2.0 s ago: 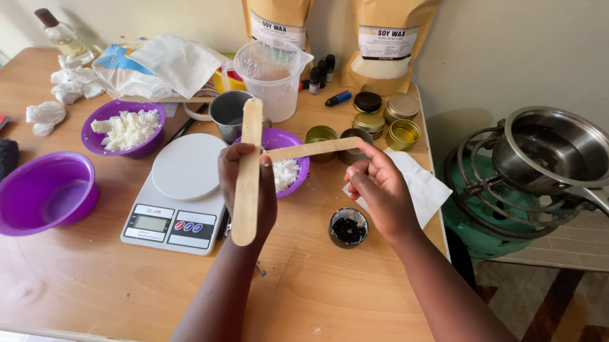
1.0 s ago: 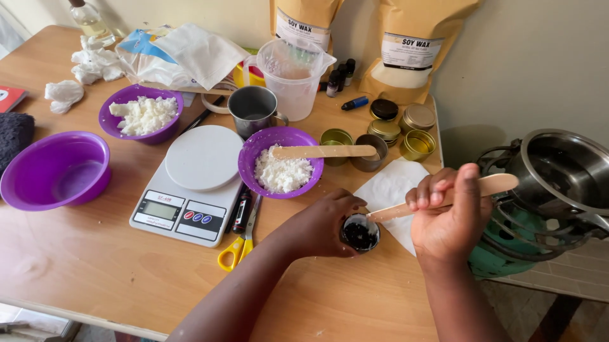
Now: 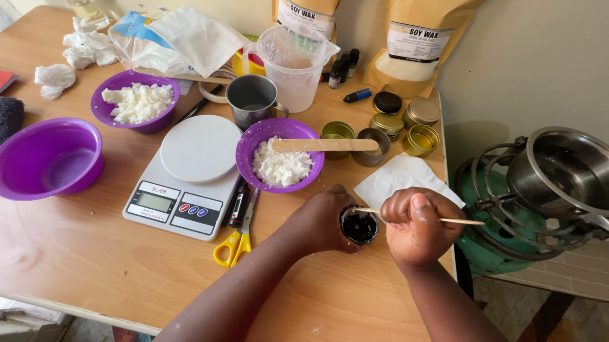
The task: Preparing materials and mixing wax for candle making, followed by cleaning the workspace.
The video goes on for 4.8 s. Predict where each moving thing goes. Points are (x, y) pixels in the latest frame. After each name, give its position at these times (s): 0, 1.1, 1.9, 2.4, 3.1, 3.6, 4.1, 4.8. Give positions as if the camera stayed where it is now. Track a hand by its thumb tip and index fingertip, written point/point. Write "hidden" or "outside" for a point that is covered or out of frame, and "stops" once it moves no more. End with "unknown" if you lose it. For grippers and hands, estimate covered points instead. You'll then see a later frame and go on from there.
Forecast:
flat wooden stick: (419, 217) (402, 225) (387, 217) (401, 197) (411, 216) stops
right hand: (411, 196)/(411, 228) (386, 213)/(398, 236) (367, 198)/(382, 222) (393, 177)/(408, 203) (400, 207)/(412, 228) (400, 205)/(412, 224) (396, 207)/(410, 225) (391, 207)/(405, 225)

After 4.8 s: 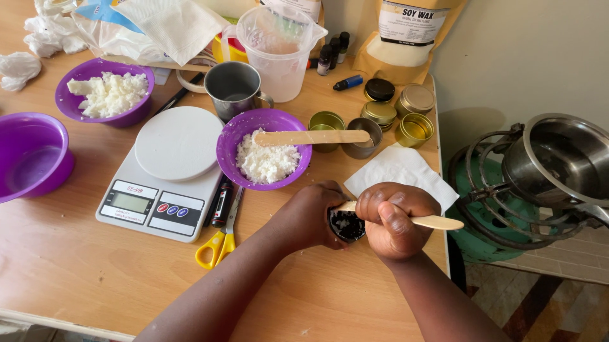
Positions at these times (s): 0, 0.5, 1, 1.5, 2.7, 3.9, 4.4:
flat wooden stick: (400, 216) (398, 214) (386, 212) (405, 215) (382, 212) (403, 206) (379, 215)
right hand: (381, 209)/(396, 226) (379, 207)/(394, 224) (363, 206)/(381, 222) (389, 205)/(402, 228) (361, 207)/(374, 228) (408, 181)/(393, 208) (359, 229)/(382, 231)

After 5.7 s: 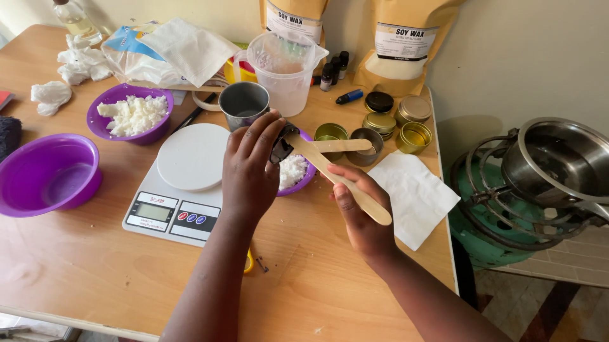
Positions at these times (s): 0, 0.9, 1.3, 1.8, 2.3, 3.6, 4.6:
small black tin: (284, 143) (270, 156) (262, 147) (251, 133) (270, 149) (263, 138) (253, 144)
flat wooden stick: (339, 179) (334, 187) (338, 179) (339, 177) (346, 180) (341, 182) (352, 193)
left hand: (269, 157)/(283, 120) (264, 183)/(275, 138) (268, 167)/(257, 123) (252, 137)/(237, 116) (244, 133)/(269, 152) (277, 146)/(250, 118) (224, 127)/(250, 136)
right hand: (341, 188)/(334, 168) (334, 185)/(319, 178) (346, 177)/(329, 171) (349, 182)/(338, 173) (369, 185)/(344, 173) (348, 193)/(336, 179) (372, 203)/(345, 189)

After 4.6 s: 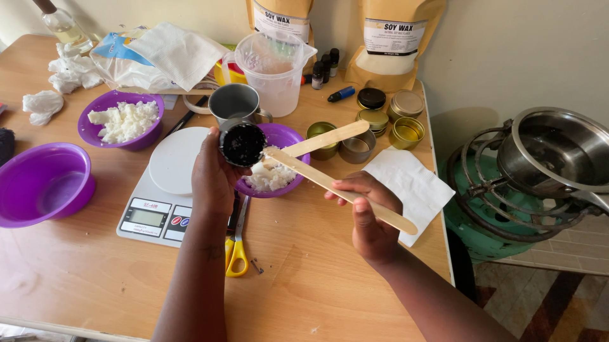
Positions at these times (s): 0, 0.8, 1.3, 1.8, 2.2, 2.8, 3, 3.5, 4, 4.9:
small black tin: (243, 144) (266, 150) (270, 152) (282, 154) (273, 146) (278, 152) (275, 149) (275, 149) (278, 152) (270, 148)
flat wooden stick: (340, 190) (321, 187) (324, 196) (343, 187) (342, 184) (344, 178) (344, 183) (346, 180) (340, 184) (334, 188)
left hand: (212, 128)/(239, 136) (244, 133)/(265, 146) (247, 142)/(262, 148) (275, 149)/(282, 138) (263, 142)/(266, 130) (270, 144)/(269, 134) (265, 143)/(266, 134) (268, 143)/(266, 134) (272, 143)/(269, 135) (253, 143)/(267, 134)
right hand: (359, 200)/(333, 187) (329, 192)/(314, 177) (326, 203)/(314, 188) (341, 182)/(320, 178) (339, 187)/(329, 174) (350, 172)/(325, 175) (341, 182)/(327, 172) (346, 177)/(328, 172) (337, 179)/(318, 179) (324, 194)/(321, 171)

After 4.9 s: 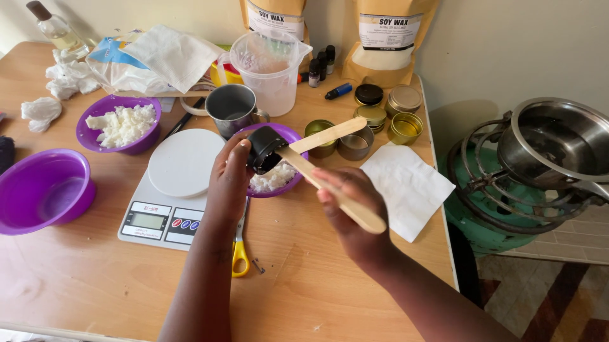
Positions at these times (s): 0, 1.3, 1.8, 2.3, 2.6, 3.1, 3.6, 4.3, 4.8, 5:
small black tin: (265, 149) (261, 143) (260, 148) (250, 150) (248, 148) (264, 156) (256, 154) stops
flat wooden stick: (330, 187) (334, 173) (329, 169) (322, 185) (321, 193) (325, 196) (313, 198) (329, 171) (323, 192) (333, 179)
left hand: (248, 144)/(262, 135) (234, 142)/(256, 130) (236, 137)/(261, 134) (233, 137)/(251, 127) (231, 133)/(251, 127) (244, 144)/(262, 139) (243, 140)/(252, 135) (245, 141)/(260, 131) (242, 140)/(260, 131) (239, 141)/(259, 131)
right hand: (320, 194)/(317, 171) (356, 175)/(336, 152) (349, 179)/(334, 155) (320, 204)/(314, 188) (322, 214)/(318, 206) (330, 212)/(325, 210) (306, 214)/(300, 196) (343, 164)/(326, 167) (318, 206)/(316, 192) (340, 179)/(321, 166)

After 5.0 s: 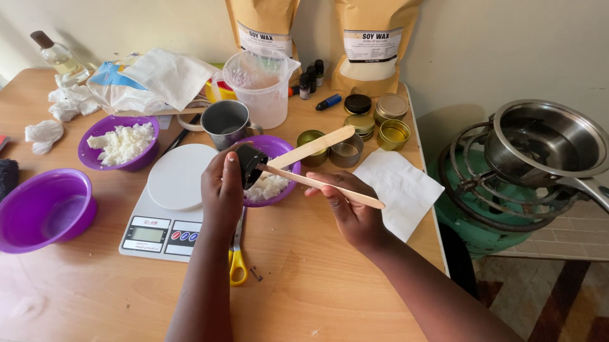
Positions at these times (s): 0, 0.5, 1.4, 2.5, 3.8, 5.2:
small black tin: (250, 165) (262, 168) (261, 168) (259, 165) (228, 151) (254, 161)
flat wooden stick: (320, 185) (323, 180) (324, 183) (322, 181) (334, 161) (309, 201)
left hand: (231, 154)/(249, 144) (246, 157)/(264, 150) (241, 157)/(262, 149) (237, 146)/(264, 164) (189, 144)/(238, 131) (242, 147)/(254, 165)
right hand: (326, 186)/(308, 173) (332, 174)/(313, 172) (325, 178)/(310, 170) (331, 173)/(312, 171) (355, 162)/(339, 146) (304, 206)/(290, 179)

